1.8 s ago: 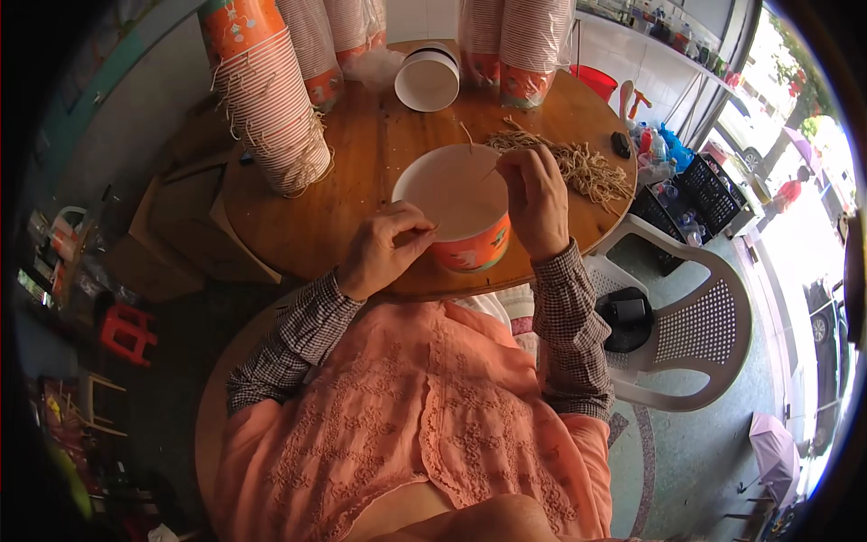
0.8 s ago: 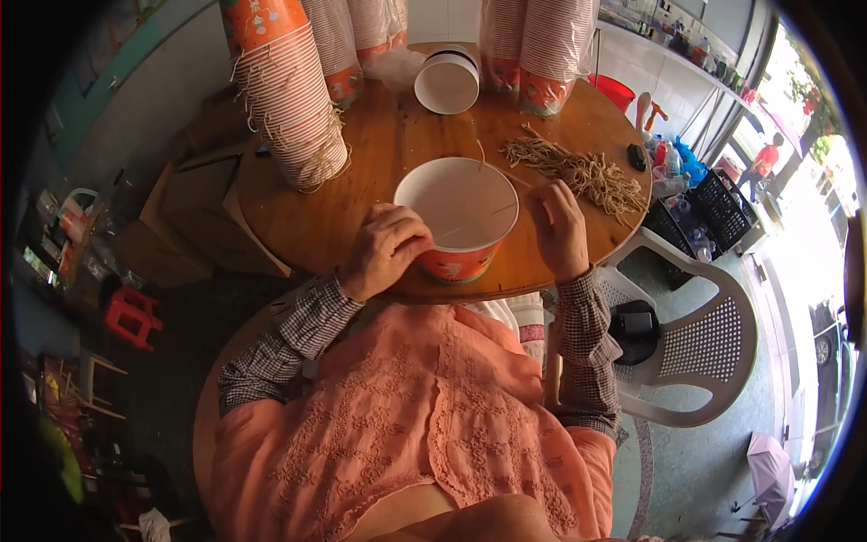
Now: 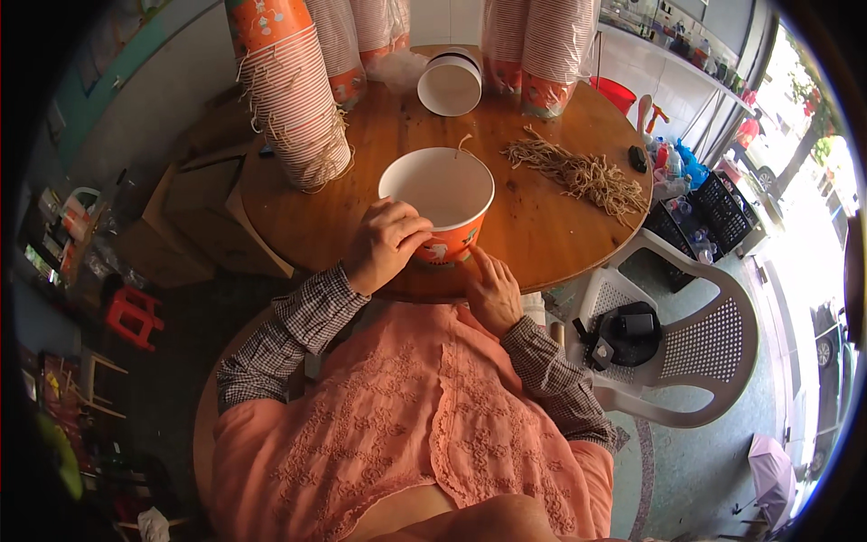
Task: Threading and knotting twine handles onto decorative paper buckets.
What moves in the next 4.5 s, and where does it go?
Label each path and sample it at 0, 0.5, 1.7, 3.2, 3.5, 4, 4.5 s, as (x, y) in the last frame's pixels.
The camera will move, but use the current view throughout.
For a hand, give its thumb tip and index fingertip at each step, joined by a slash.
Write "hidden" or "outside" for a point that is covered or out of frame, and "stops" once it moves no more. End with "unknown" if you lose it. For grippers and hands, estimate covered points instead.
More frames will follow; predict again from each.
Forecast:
orange paper bucket: (438, 206) outside (277, 14) (277, 27) stops
orange paper bucket: (448, 88) (448, 88) (448, 88) (454, 95) (450, 100) (448, 135) (450, 124)
left hand: (432, 235)/(429, 226) outside outside (428, 106)/(421, 107) (423, 113)/(417, 110) (415, 159)/(409, 133) (437, 169)/(444, 148)
right hand: (476, 284)/(467, 258) (481, 279)/(476, 260) (480, 279)/(474, 265) (482, 105)/(489, 106) (480, 115)/(486, 100) (551, 160)/(553, 160) (514, 161)/(514, 157)

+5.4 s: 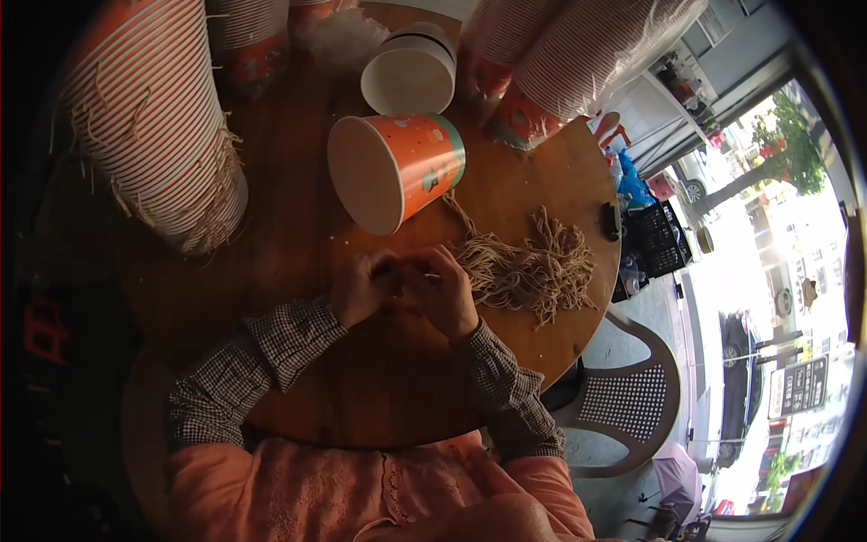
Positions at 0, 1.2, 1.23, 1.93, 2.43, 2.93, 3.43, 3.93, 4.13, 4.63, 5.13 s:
orange paper bucket: (396, 169) (413, 185) (413, 185) (399, 160) (399, 160) (399, 160) (418, 174) (398, 169) (395, 171) (406, 177) (400, 182)
piece of twine: (428, 275) (408, 260) (408, 260) (435, 258) (430, 254) (419, 258) (462, 297) (418, 220) (406, 226) (407, 229) (414, 235)
left hand: (402, 276)/(405, 271) (402, 268)/(402, 259) (403, 267)/(403, 257) (414, 303)/(409, 296) (396, 238)/(407, 270) (411, 256)/(402, 268) (407, 249)/(403, 226) (405, 229)/(407, 213) (396, 234)/(398, 212) (402, 239)/(406, 212) (408, 244)/(411, 225)
right hand: (409, 270)/(410, 256) (418, 270)/(416, 261) (417, 270)/(416, 261) (457, 244)/(454, 244) (445, 251)/(443, 256) (424, 266)/(425, 263) (449, 244)/(448, 241) (431, 224)/(427, 221) (419, 231)/(415, 229) stops

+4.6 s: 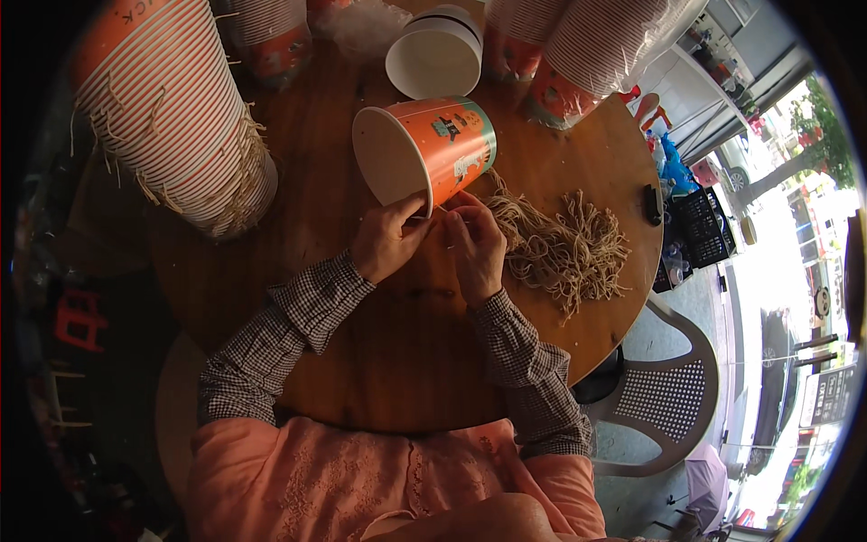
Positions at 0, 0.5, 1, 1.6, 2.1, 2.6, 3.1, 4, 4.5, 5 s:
orange paper bucket: (424, 152) (417, 157) (405, 163) (368, 150) (402, 143) (416, 142) (405, 176) (418, 165) (449, 188) (460, 174)
piece of twine: (442, 210) (448, 216) (451, 219) (463, 196) (485, 210) (449, 190) (440, 202) (417, 232) (466, 263) (473, 246)
left hand: (435, 219)/(438, 192) (441, 225)/(443, 205) (427, 217)/(429, 205) (407, 199)/(413, 199) (435, 219)/(433, 215) (366, 170)/(370, 175) (438, 254)/(437, 250) (396, 191)/(403, 194) (447, 248)/(454, 241) (468, 226)/(470, 219)
right hand: (454, 214)/(454, 212) (451, 217)/(454, 214) (459, 221)/(459, 213) (506, 212)/(503, 202) (545, 210)/(543, 211) (534, 219)/(538, 209) (491, 208)/(488, 191) (429, 276)/(428, 268) (467, 237)/(465, 225) (487, 181)/(486, 169)

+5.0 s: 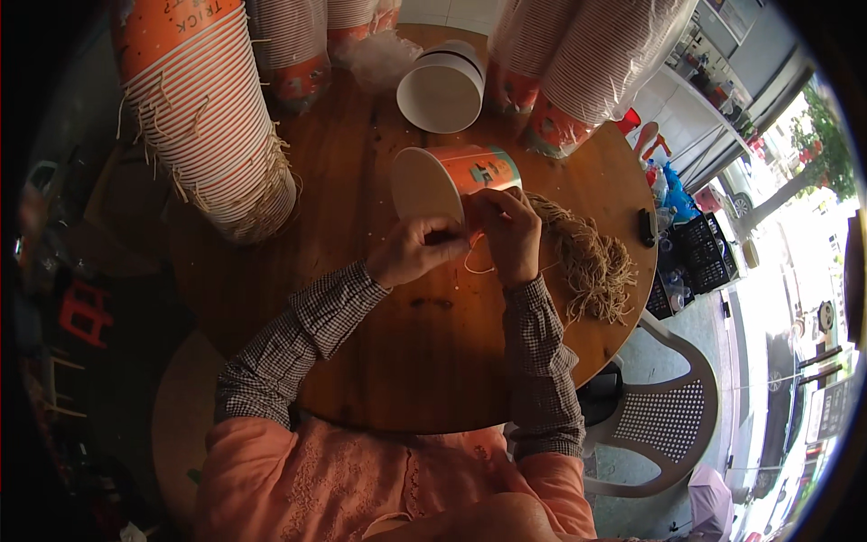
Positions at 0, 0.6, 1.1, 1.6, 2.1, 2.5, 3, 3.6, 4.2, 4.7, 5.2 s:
orange paper bucket: (454, 187) (439, 196) (379, 250) (373, 219) (397, 227) (372, 250) (383, 245) (398, 235) stops
piece of twine: (470, 260) (457, 217) (455, 211) (457, 250) (475, 284) (478, 249) (519, 252) (476, 269) (469, 266) (477, 267) (468, 264)
left hand: (466, 241)/(468, 235) (450, 150)/(453, 154) (440, 195)/(431, 189) (451, 252)/(445, 248) (457, 246)/(452, 250) (476, 241)/(467, 241) (472, 231)/(466, 237) (477, 236)/(474, 246) (473, 238)/(472, 245) (474, 247)/(477, 252) (471, 241)/(472, 238)
right hand: (484, 201)/(483, 191) (466, 156)/(462, 149) (476, 214)/(471, 211) (419, 279)/(427, 269) (521, 278)/(530, 264) (440, 280)/(457, 239) (558, 245)/(558, 234) (493, 254)/(494, 244) (492, 260)/(494, 252) (484, 243)/(484, 241) (477, 247)/(473, 245)

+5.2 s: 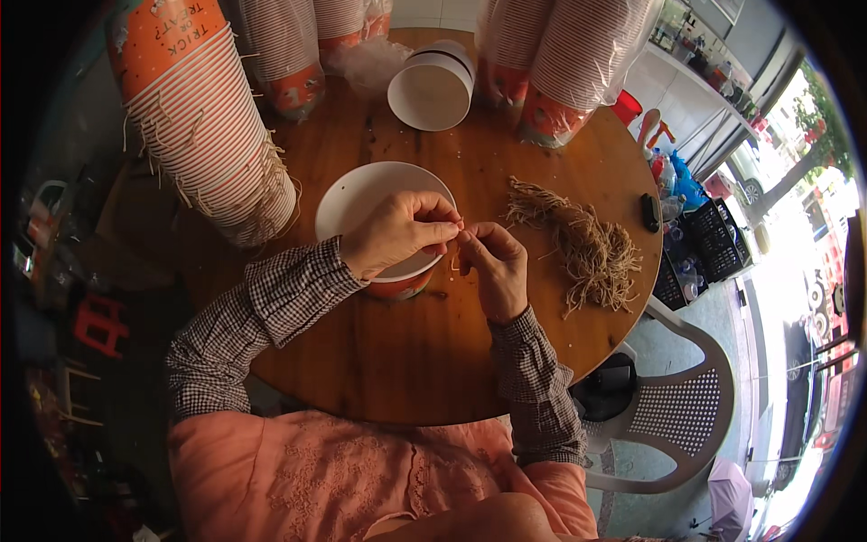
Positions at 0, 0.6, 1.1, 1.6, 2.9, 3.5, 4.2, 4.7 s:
piece of twine: (457, 251) (456, 250) (457, 250) (455, 248) (454, 246) (456, 243) (457, 233) (461, 234)
left hand: (457, 227)/(459, 226) (457, 229)/(459, 229) (456, 235)/(455, 237) (451, 236)/(453, 230) (453, 223)/(455, 235) (457, 220)/(457, 228) (443, 203)/(441, 221) (451, 222)/(453, 209)

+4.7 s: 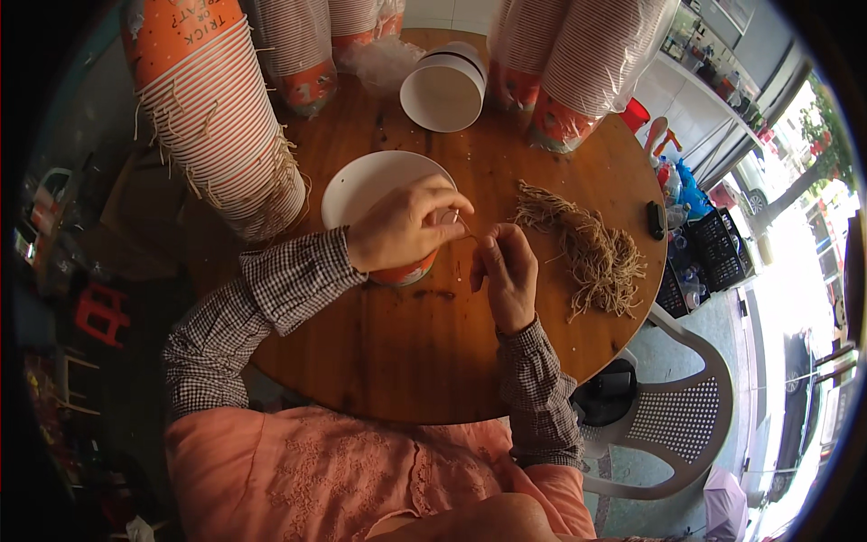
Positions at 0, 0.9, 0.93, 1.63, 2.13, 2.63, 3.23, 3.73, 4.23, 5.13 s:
orange paper bucket: (390, 215) (423, 215) (423, 217) (448, 228) (448, 217) (448, 217) (448, 217) (454, 210) (402, 199) (398, 203)
piece of twine: (470, 234) (495, 276) (495, 275) (444, 271) (433, 258) (431, 268) (439, 252) (410, 205) (421, 203) (426, 211)
left hand: (461, 222)/(464, 210) (442, 283)/(437, 280) (439, 284)/(437, 281) (435, 322)/(466, 335) (458, 337)/(456, 328) (458, 298)/(442, 310) (469, 297)/(464, 287) (442, 258)/(457, 241) (421, 254)/(427, 222) (423, 250)/(440, 225)
right hand: (488, 234)/(484, 239) (551, 253)/(560, 240) (552, 254)/(560, 241) (551, 292)/(542, 277) (467, 332)/(460, 315) (475, 323)/(473, 321) (495, 273)/(493, 274) (599, 146)/(592, 139) (471, 249)/(467, 246) (455, 254)/(454, 253)

